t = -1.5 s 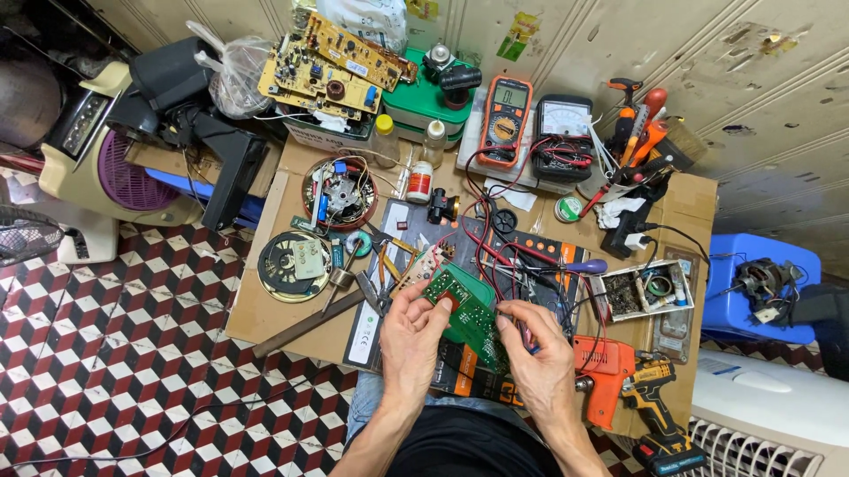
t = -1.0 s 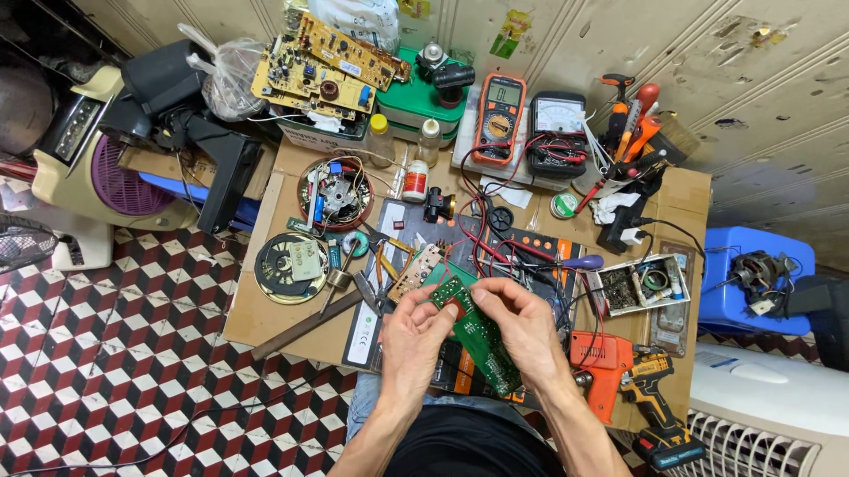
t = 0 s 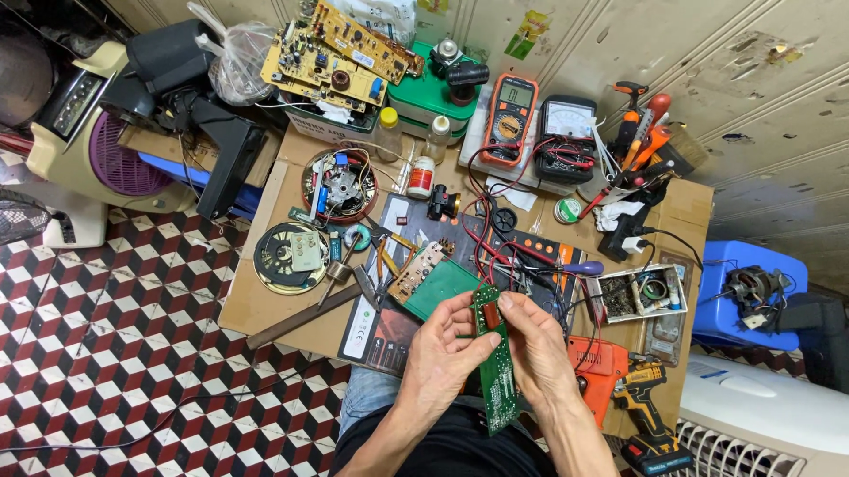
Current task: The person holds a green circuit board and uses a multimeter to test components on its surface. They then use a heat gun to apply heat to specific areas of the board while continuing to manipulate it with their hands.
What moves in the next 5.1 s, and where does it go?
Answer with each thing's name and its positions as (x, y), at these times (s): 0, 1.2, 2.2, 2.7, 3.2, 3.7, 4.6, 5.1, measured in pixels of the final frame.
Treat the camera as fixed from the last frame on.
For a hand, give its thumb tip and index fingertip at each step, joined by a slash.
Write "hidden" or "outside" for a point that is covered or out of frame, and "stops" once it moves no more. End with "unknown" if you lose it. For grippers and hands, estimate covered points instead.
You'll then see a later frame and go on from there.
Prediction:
long green circuit board: (495, 359) (494, 361) (500, 355) (496, 358) (495, 357) (496, 358) (493, 357) (485, 344)
small red capacitor: (491, 315) (449, 293) hidden hidden hidden hidden hidden (465, 328)
left hand: (496, 340)/(480, 296) (453, 312)/(441, 285) (476, 325)/(484, 315) (478, 324)/(483, 317) (478, 322)/(482, 318) (479, 323)/(483, 319) (476, 321)/(479, 318) (491, 328)/(488, 311)

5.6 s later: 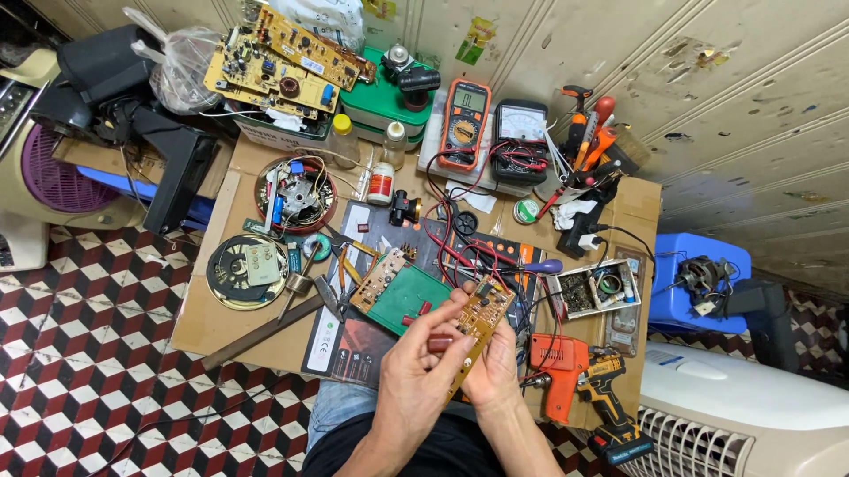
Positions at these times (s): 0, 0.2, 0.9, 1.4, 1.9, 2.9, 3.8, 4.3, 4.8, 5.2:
long green circuit board: (474, 334) (465, 346) (469, 346) (467, 347) (465, 351) (463, 353) (461, 352) (445, 359) (440, 356) (437, 357)
small red capacitor: (439, 343) (433, 340) (414, 333) (403, 328) (402, 328) (403, 329) (401, 323) (406, 316) (419, 315) (422, 312)
left hand: (468, 345)/(463, 305) (422, 321)/(423, 304) (406, 330)/(413, 311) (408, 332)/(406, 308) (409, 333)/(405, 310) (409, 335)/(405, 312) (403, 331)/(401, 314) (405, 325)/(402, 307) (416, 319)/(416, 309) (423, 314)/(418, 305)
right hand: (484, 298)/(469, 289) (487, 296)/(474, 290) (491, 296)/(479, 290) (488, 297)/(477, 291) (485, 301)/(475, 300) (484, 298)/(473, 301) (479, 303)/(467, 298) (453, 300)/(444, 314) (449, 308)/(441, 307) (446, 312)/(439, 309)

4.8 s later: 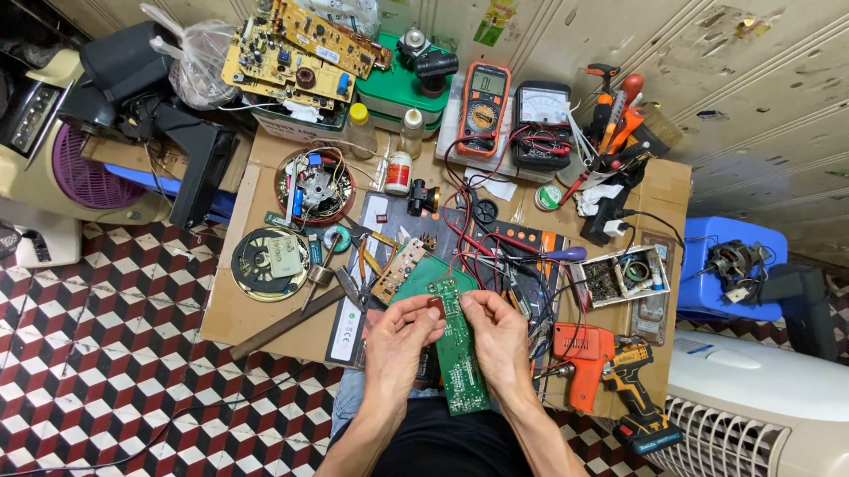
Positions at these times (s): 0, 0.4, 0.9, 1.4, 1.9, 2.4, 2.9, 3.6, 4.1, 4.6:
left hand: (433, 311)/(432, 301) (440, 307)/(434, 298) (427, 305)/(407, 289) (431, 303)/(434, 298) (435, 305)/(434, 299) (444, 306)/(439, 290) (441, 302)/(441, 297) (438, 301)/(438, 300) (441, 305)/(442, 296) (431, 305)/(440, 307)

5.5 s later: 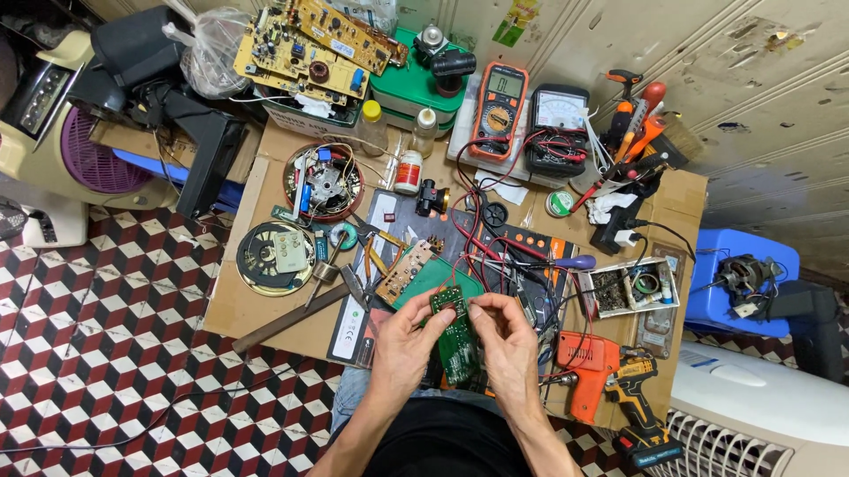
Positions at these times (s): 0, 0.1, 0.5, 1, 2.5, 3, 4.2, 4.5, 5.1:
long green circuit board: (455, 337) (453, 327) (455, 320) (456, 323) (460, 347) (463, 353) (465, 371) (448, 379) (438, 377)
left hand: (449, 316)/(445, 288) (451, 319)/(445, 288) (456, 324)/(450, 291) (459, 326)/(455, 296) (453, 326)/(451, 300) (454, 323)/(452, 301) (452, 326)/(455, 312) (436, 326)/(445, 321) (438, 324)/(448, 319)
right hand: (474, 310)/(473, 303) (481, 311)/(475, 306) (486, 310)/(476, 306) (485, 309)/(477, 316) (477, 314)/(468, 311) (474, 314)/(467, 312) (472, 316)/(467, 323) (469, 322)/(456, 327) (473, 333)/(458, 328)

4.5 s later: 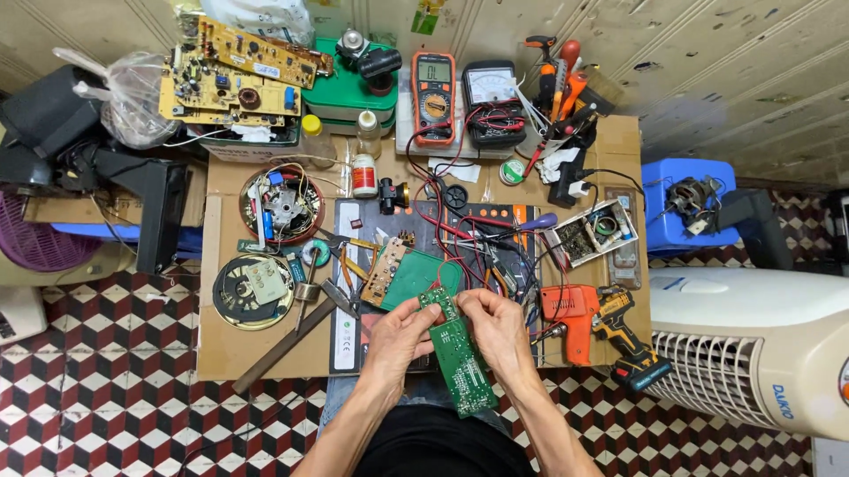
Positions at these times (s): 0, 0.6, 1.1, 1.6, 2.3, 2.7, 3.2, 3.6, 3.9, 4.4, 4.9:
long green circuit board: (456, 352) (447, 354) (476, 311) (460, 309) (459, 311) (455, 310) (462, 309) (465, 306) (467, 306) (467, 306) (474, 303)
orange soldering heat gun: (572, 313) (572, 313) (582, 301) (619, 302) (631, 264) (615, 255) (613, 251) (619, 252) (621, 253) (617, 255) (614, 257)
left hand: (433, 308)/(440, 301) (435, 305)/(442, 299) (458, 264)/(462, 265) (437, 266)/(436, 266) (436, 269)/(436, 268) (432, 269)/(432, 270) (439, 266)/(441, 266) (443, 264)/(443, 263) (446, 264)/(448, 263) (445, 264)/(446, 264) (452, 261)/(453, 260)
right hand: (462, 296)/(452, 304) (469, 305)/(454, 305) (574, 338)/(597, 328) (601, 338)/(633, 324) (583, 274)/(582, 280) (570, 271)/(570, 289) (567, 267)/(568, 281) (572, 266)/(572, 278) (573, 265)/(572, 277) (569, 266)/(568, 281) (568, 268)/(565, 277)

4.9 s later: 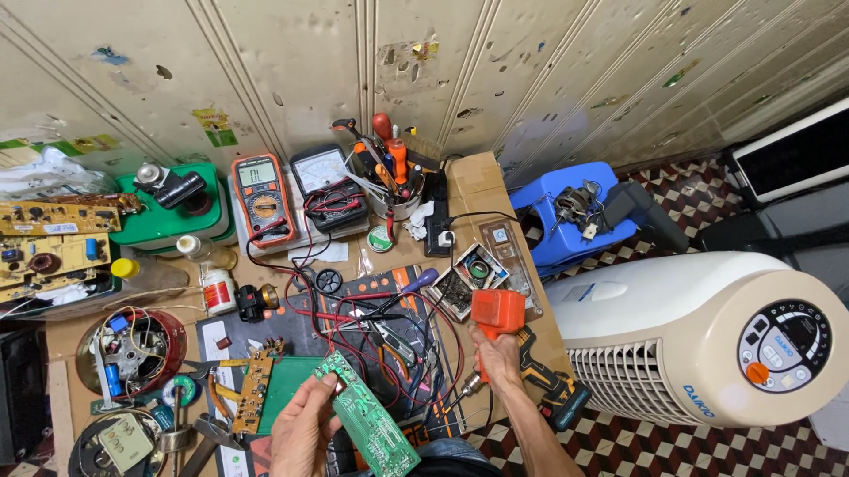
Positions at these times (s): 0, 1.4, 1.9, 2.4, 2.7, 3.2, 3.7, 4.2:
orange soldering heat gun: (497, 314) (464, 383) stops
left hand: (328, 379)/(334, 375) (320, 376)/(326, 360) (324, 377)/(330, 362) (325, 376)/(330, 362) (325, 376)/(332, 364) (324, 374)/(320, 363) (323, 374)/(322, 363) (323, 375)/(328, 365)
right hand: (471, 329)/(472, 338) (427, 420)/(432, 371) stops

